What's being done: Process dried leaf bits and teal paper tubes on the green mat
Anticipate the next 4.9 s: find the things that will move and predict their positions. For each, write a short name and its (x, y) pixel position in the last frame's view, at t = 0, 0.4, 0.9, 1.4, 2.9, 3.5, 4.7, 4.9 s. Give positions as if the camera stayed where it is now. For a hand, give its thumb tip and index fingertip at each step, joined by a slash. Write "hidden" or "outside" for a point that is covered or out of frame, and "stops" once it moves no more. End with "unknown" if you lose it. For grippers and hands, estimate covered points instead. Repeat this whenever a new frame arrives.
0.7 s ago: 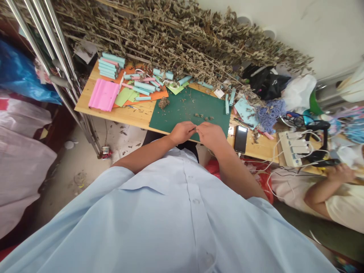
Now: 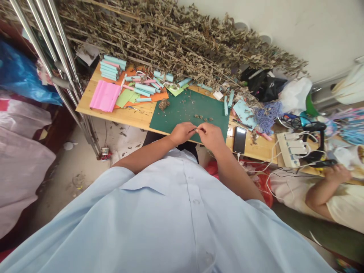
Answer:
right hand: (198, 130)/(196, 131) (197, 130)/(195, 132) (197, 132)/(194, 133) (197, 130)/(196, 128) (197, 129)/(195, 130) (197, 132)/(194, 130) (199, 132)/(193, 126) (199, 129)/(194, 123)

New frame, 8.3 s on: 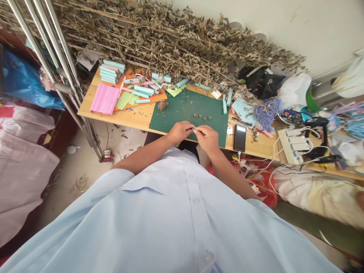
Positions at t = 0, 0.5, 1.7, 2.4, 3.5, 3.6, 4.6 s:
thin dark tamping stick: (200, 132) (200, 134) (207, 122) (201, 129) (200, 129) (200, 129) hidden
dried leaf clump: (205, 118) (205, 118) (204, 119) (195, 127) (195, 128) (195, 128) hidden
right hand: (196, 130)/(193, 131) (196, 132)/(194, 131) (205, 121)/(203, 121) (196, 129)/(195, 127) (198, 130)/(195, 131) (198, 129)/(195, 131) (197, 129)/(195, 126)

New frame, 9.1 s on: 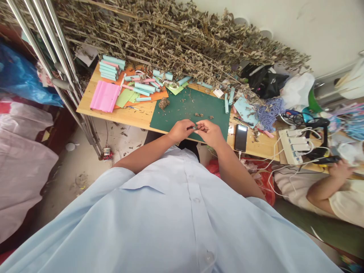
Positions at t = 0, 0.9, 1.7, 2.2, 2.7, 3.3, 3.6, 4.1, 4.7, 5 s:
dried leaf clump: (202, 114) (202, 114) (202, 114) (202, 114) (202, 114) (202, 114) (201, 114) (197, 126) (197, 126) hidden
right hand: (195, 131)/(195, 125) (194, 128)/(196, 128) (198, 131)/(195, 128) (196, 131)/(193, 130) (194, 130)/(193, 130) (202, 118)/(200, 113) (203, 116)/(199, 116) (197, 127)/(195, 126) stops

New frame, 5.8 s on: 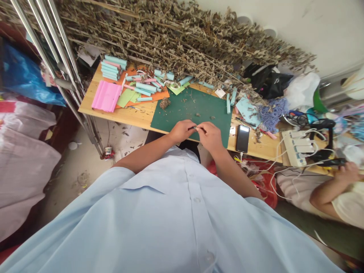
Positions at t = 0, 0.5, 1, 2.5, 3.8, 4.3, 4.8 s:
right hand: (198, 128)/(196, 130) (198, 129)/(195, 129) (198, 129)/(195, 130) (201, 128)/(195, 120) (199, 129)/(195, 131) stops

